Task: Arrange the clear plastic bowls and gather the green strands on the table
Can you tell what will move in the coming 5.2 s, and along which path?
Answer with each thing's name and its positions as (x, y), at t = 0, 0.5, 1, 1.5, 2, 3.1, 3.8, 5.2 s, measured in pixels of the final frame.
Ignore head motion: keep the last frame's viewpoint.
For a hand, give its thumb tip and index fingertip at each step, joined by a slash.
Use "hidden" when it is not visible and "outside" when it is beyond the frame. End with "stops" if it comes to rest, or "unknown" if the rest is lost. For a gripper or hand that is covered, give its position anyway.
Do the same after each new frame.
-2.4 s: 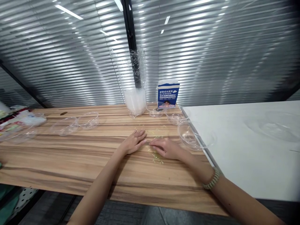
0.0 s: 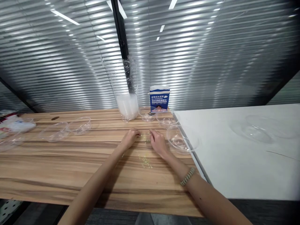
right hand: (152, 135)/(148, 130) (151, 135)/(145, 131) (150, 136)/(145, 131) (149, 136)/(144, 132) (152, 134)/(148, 130) (154, 128)/(152, 127) stops

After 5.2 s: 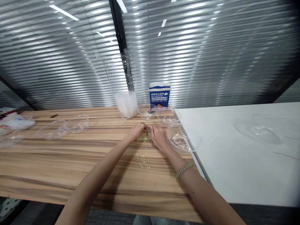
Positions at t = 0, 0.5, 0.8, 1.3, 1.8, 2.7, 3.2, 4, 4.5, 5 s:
left hand: (145, 130)/(147, 131) (136, 124)/(138, 126) (136, 129)/(137, 129) (135, 135)/(136, 138) (134, 143)/(138, 141) (141, 147)/(143, 137) (140, 148)/(141, 138) (140, 147)/(144, 137) (139, 147)/(141, 140) (131, 140)/(132, 143)
right hand: (152, 127)/(151, 129) (155, 126)/(152, 128) (154, 126)/(152, 125) (145, 133)/(143, 139) (151, 132)/(149, 123) (152, 141)/(146, 134) (148, 143)/(144, 137) stops

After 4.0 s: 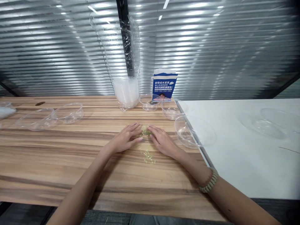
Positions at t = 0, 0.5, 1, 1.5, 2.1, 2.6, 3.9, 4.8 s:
left hand: (142, 140)/(145, 130) (140, 141)/(142, 133) (131, 133)/(132, 136) (125, 125)/(126, 138) (123, 143)/(123, 143) (124, 141)/(122, 142) (133, 135)/(143, 121) (137, 135)/(147, 128)

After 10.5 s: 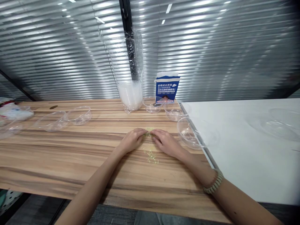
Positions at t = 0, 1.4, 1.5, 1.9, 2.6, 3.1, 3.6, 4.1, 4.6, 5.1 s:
left hand: (141, 136)/(149, 133) (141, 136)/(149, 133) (141, 136)/(149, 133) (142, 136)/(149, 133) (141, 135)/(148, 132) (139, 131)/(145, 127) (138, 130)/(143, 125) (142, 134)/(146, 129) (141, 132)/(144, 129) (142, 131)/(144, 129)
right hand: (154, 138)/(149, 133) (154, 138)/(149, 133) (154, 138)/(149, 133) (154, 138)/(149, 133) (155, 138)/(149, 133) (158, 136)/(150, 130) (166, 131)/(158, 123) (159, 133)/(153, 127) (185, 152)/(172, 140) outside

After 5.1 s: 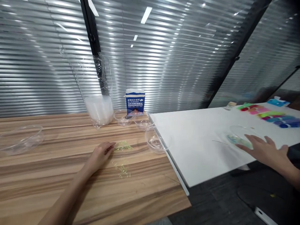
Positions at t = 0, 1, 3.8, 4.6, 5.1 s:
clear plastic bowl of colorful beads: (241, 137) hidden (143, 124) stops
left hand: (114, 148)/(116, 145) (113, 149)/(117, 147) (113, 148)/(117, 147) (94, 138)/(97, 133) (113, 153)/(115, 154)

